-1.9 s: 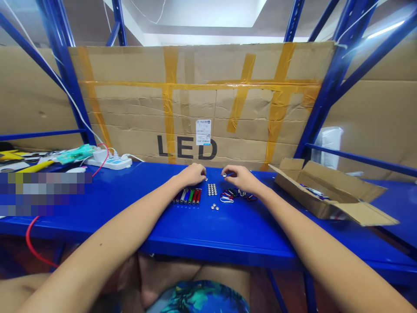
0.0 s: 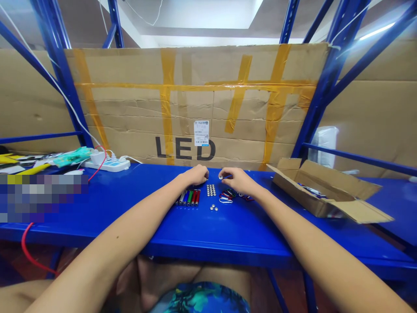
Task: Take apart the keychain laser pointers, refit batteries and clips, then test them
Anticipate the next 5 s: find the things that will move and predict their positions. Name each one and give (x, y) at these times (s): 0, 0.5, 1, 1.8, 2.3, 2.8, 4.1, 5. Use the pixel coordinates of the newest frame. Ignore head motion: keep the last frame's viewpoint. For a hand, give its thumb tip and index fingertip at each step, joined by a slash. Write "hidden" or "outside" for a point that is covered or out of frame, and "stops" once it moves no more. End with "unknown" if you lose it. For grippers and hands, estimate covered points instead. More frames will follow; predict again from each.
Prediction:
silver laser pointer: (222, 177) (222, 176) (222, 172) (222, 170) (221, 166) (224, 171) (222, 176) (199, 152)
left hand: (204, 178)/(208, 179) (208, 175)/(209, 176) (219, 173)/(223, 175) (192, 185)/(195, 186) (215, 166)/(215, 167) (218, 169)/(217, 172) (221, 176)/(220, 178) (200, 149)/(202, 147)
right hand: (224, 180)/(219, 179) (224, 179)/(220, 178) (222, 177)/(220, 176) (224, 174)/(219, 173) (222, 170)/(216, 170) (222, 172)/(223, 173) (222, 176)/(227, 182) (227, 197)/(228, 199)

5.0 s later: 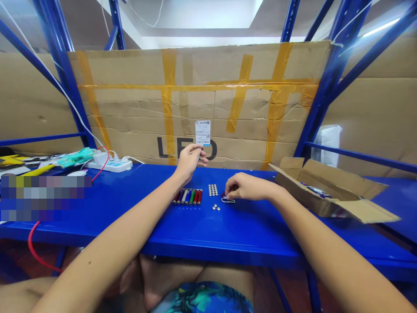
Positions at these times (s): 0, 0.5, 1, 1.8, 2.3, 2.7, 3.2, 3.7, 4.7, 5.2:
silver laser pointer: (201, 152) (207, 155) (220, 166) (223, 168) (216, 168) (219, 165) (222, 169) (223, 169) (227, 167) (226, 165)
silver carabiner clip: (228, 200) (224, 202) (230, 169) (231, 169) (229, 168) (232, 165) hidden hidden hidden hidden
left hand: (202, 149)/(203, 147) (211, 155)/(214, 154) (224, 168)/(224, 169) (223, 171)/(227, 173) (220, 169)/(221, 169) (215, 166)/(218, 166) (222, 171)/(220, 169) (202, 145)/(213, 153) (194, 143)/(212, 151) (195, 144)/(212, 154)
right hand: (229, 196)/(230, 199) (230, 199)/(229, 202) (227, 168)/(231, 171) (228, 169)/(231, 172) (228, 168)/(228, 172) (235, 164)/(230, 165) (224, 172)/(222, 175) (224, 171)/(224, 177) (227, 167)/(228, 175) (227, 166)/(225, 172)

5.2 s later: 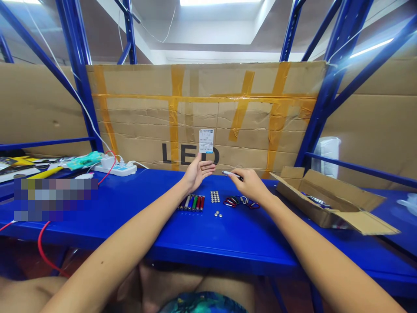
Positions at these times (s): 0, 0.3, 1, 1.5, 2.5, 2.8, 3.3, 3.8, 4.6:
silver laser pointer: (229, 173) (229, 174) (230, 174) (229, 174) (230, 172) (230, 173) (227, 173) (220, 178) (214, 187)
left hand: (200, 151)/(215, 162) (200, 152)/(215, 162) (200, 153)/(215, 162) (200, 153)/(215, 161) (201, 153)/(215, 162) (201, 153)/(215, 163) (213, 161)/(219, 167) (215, 179)/(217, 178) (207, 187)/(209, 187)
right hand: (229, 174)/(228, 179) (229, 175)/(228, 180) (230, 175)/(230, 181) (229, 175)/(231, 182) (231, 173)/(230, 177) (231, 173)/(229, 177) (228, 174)/(224, 175) (226, 181)/(224, 179) (224, 189)/(220, 188)

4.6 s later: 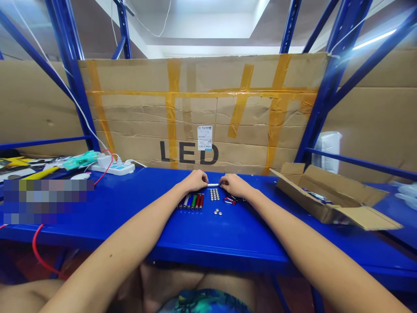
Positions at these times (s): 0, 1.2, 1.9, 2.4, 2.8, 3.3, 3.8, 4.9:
red laser pointer: (201, 201) (201, 201) (201, 201) (206, 207) (204, 201) (205, 199) (237, 176) (229, 182)
left hand: (206, 185)/(208, 185) (207, 187)/(210, 188) (203, 192)/(204, 193) (202, 186)/(205, 187) (203, 173)/(205, 175) (204, 168)/(205, 170) (214, 200)/(218, 201) (220, 212)/(222, 212)
right hand: (223, 186)/(220, 186) (227, 189)/(223, 190) (215, 197)/(202, 199) (212, 202)/(204, 208) (203, 204)/(205, 203) (207, 204)/(205, 204) (233, 177)/(234, 182) (228, 186)/(230, 187)

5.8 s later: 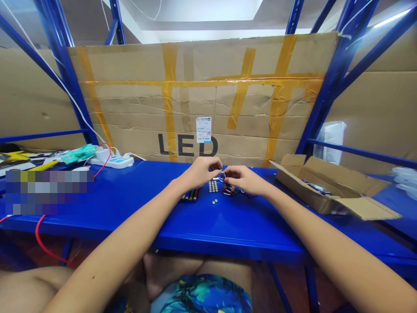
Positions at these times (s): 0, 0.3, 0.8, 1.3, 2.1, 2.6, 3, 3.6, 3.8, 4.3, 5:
silver button battery: (216, 200) (216, 200) (217, 201) (225, 178) hidden hidden hidden hidden hidden hidden hidden
silver button battery: (214, 203) (214, 203) (214, 203) (214, 203) (214, 203) (218, 179) (224, 174) hidden hidden hidden hidden
left hand: (219, 171)/(222, 172) (221, 174)/(226, 173) (217, 203)/(218, 202) (220, 187)/(222, 187) (214, 194)/(215, 194) (215, 185)/(216, 187) (222, 175)/(224, 175) (202, 183)/(203, 183) (205, 178)/(206, 180) (220, 169)/(223, 170) (222, 171)/(222, 172)
right hand: (226, 181)/(222, 180) (227, 179)/(225, 178) (232, 180)/(226, 178) (231, 179)/(226, 178) (227, 180)/(226, 178) (226, 183)/(224, 182) (226, 182)/(224, 181) (225, 185)/(222, 182) (225, 184)/(222, 182) (229, 178)/(221, 178) (229, 171)/(227, 173)

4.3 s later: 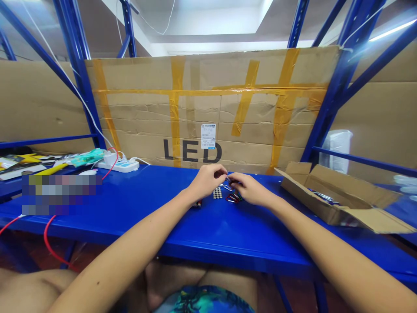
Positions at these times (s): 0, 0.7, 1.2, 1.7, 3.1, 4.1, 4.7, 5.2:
red laser pointer: (231, 180) (232, 176) (234, 178) (234, 180) (233, 180) (241, 185) (221, 161) (211, 166)
left hand: (224, 176)/(228, 176) (227, 177)/(227, 179) (227, 178)/(228, 180) (228, 180)/(228, 183) (229, 180)/(230, 182) (237, 185)/(240, 189) (216, 158)/(211, 161) (214, 157)/(213, 159)
right hand: (233, 185)/(225, 184) (234, 178)/(232, 180) (235, 179)/(232, 181) (235, 182)/(233, 181) (232, 182)/(232, 185) (239, 187)/(247, 188) (233, 182)/(236, 187) (233, 204)/(231, 206)

